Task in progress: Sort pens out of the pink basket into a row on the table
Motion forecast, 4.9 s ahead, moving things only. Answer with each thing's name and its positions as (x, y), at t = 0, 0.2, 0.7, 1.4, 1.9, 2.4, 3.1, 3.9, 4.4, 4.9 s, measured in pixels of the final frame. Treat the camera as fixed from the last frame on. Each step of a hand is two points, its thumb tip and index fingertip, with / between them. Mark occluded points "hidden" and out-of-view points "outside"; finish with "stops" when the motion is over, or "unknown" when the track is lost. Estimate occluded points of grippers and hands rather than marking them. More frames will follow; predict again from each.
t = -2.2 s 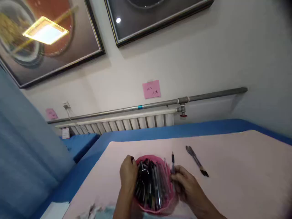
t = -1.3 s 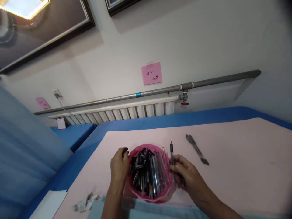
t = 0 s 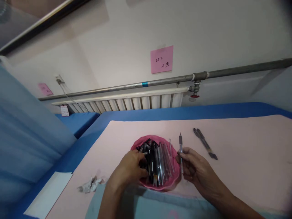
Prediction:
clear pen with black grip: (181, 154) (181, 154) (181, 153) (181, 154) (180, 154) (180, 154) (180, 154) (195, 154) (192, 154) (192, 154)
left hand: (144, 170)/(146, 166) (138, 168)/(145, 165) (146, 178)/(151, 174) (146, 173)/(150, 171) (146, 174)/(148, 172) (144, 175)/(150, 175) (147, 175)/(148, 179) (174, 162)/(167, 160) (177, 162)/(169, 156) (175, 157)/(168, 157)
right hand: (179, 152)/(181, 157) (178, 153)/(182, 156) (179, 153)/(182, 157) (179, 153)/(181, 158) (178, 153)/(182, 158) (178, 154)/(182, 158) (178, 153)/(181, 159) (192, 154)/(193, 154) (189, 151)/(190, 156) (188, 152)/(188, 155)

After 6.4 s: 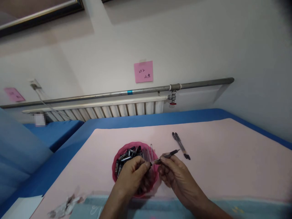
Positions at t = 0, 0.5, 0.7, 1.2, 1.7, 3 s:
clear pen with black grip: (163, 158) (161, 163) (159, 163) (160, 162) (159, 164) (158, 166)
left hand: (150, 159)/(146, 169) (127, 150)/(126, 157) (122, 150)/(122, 155) (113, 152)/(114, 155) (125, 172)/(130, 170) (126, 165)/(131, 168)
right hand: (160, 156)/(163, 160) (158, 160)/(160, 165) (157, 160)/(159, 166) (157, 158)/(158, 165) (154, 159)/(157, 167) (154, 160)/(156, 167)

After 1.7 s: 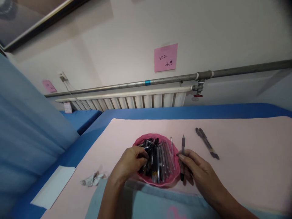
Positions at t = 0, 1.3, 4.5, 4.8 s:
clear pen with black grip: (183, 158) (182, 160) (172, 166) (173, 166)
left hand: (145, 161)/(150, 160) (145, 154)/(150, 158) (165, 143)/(163, 146) (165, 143)/(163, 144)
right hand: (178, 153)/(181, 162) (177, 154)/(180, 161) (171, 173)/(170, 177) (173, 171)/(175, 173)

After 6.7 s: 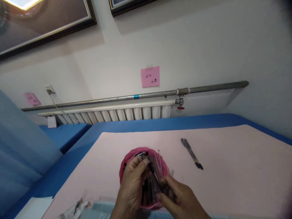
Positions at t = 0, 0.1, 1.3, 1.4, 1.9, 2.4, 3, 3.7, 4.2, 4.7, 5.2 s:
clear pen with black grip: (160, 184) (160, 186) (164, 178) (164, 178) (161, 183) (159, 190) (160, 199) (160, 190) (161, 183) (201, 152) (205, 156)
clear and black pen cap: hidden hidden hidden hidden (138, 158) (139, 162) (137, 164) (141, 162) (148, 163) hidden hidden
left hand: (149, 158)/(148, 158) (149, 158)/(148, 159) (146, 173)/(144, 172) (146, 174)/(144, 175) (141, 159)/(138, 153) (147, 160)/(144, 165) (133, 152)/(135, 151) (146, 155)/(148, 156) (153, 159)/(156, 161) (144, 157)/(144, 156) (139, 162)/(142, 165)
right hand: (158, 195)/(158, 192) (157, 192)/(158, 194) (162, 178)/(162, 184) (161, 179)/(161, 183) (160, 186)/(159, 191) (157, 194)/(158, 201) (157, 199)/(157, 205) (158, 195)/(155, 195) (161, 189)/(157, 188) (201, 155)/(199, 154) (174, 163)/(169, 164)

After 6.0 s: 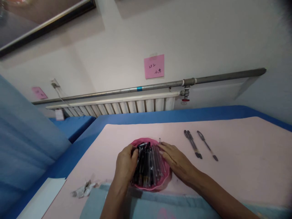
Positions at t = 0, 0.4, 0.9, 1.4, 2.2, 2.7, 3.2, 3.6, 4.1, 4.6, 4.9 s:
clear pen barrel: (162, 151) (168, 147) (156, 161) (156, 162) (156, 161) (154, 160) (164, 156) (167, 153) (166, 153) (167, 152) (162, 158)
thin black ink refill: hidden hidden (134, 142) (136, 141) (136, 140) (142, 144) hidden hidden hidden hidden hidden
left hand: (137, 149)/(139, 152) (143, 157)/(144, 160) (138, 143)/(135, 143) (141, 142)/(138, 142) (140, 143)/(138, 141) (144, 146)/(145, 145) (138, 143)/(140, 141) (130, 144)/(131, 145) (133, 165)/(142, 162) (140, 163)/(144, 164) (139, 149)/(139, 147)
right hand: (161, 151)/(155, 145) (168, 145)/(166, 140) (156, 161)/(150, 155) (154, 161)/(145, 156) (153, 162)/(145, 157) (153, 162)/(145, 158) (162, 147)/(158, 146) (164, 147)/(162, 144) (163, 150)/(161, 146) (164, 150)/(162, 148) (159, 154)/(155, 147)

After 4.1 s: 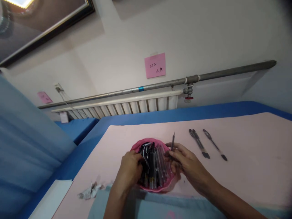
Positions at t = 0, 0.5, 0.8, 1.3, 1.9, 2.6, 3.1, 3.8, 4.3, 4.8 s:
clear pen barrel: (172, 153) (172, 153) (167, 159) (159, 172) (164, 173) (167, 160) (166, 160) (173, 147) (176, 146) (175, 147)
black pen grip sleeve: hidden hidden (141, 150) (142, 147) (153, 155) hidden hidden hidden hidden hidden
left hand: (138, 166)/(147, 163) (145, 164)/(149, 164) (144, 149)/(143, 148) (142, 146)/(141, 146) (154, 153)/(152, 153) (157, 180)/(163, 186) (156, 178)/(159, 182) (162, 165)/(157, 163) (163, 165)/(161, 161) (162, 163)/(160, 160)
right hand: (168, 150)/(166, 146) (169, 150)/(167, 148) (164, 154)/(159, 148) (155, 171)/(150, 171) (156, 167)/(156, 169) (162, 156)/(162, 157) (162, 157)/(161, 158) (170, 145)/(166, 146) (174, 145)/(173, 146) (171, 148)/(169, 147)

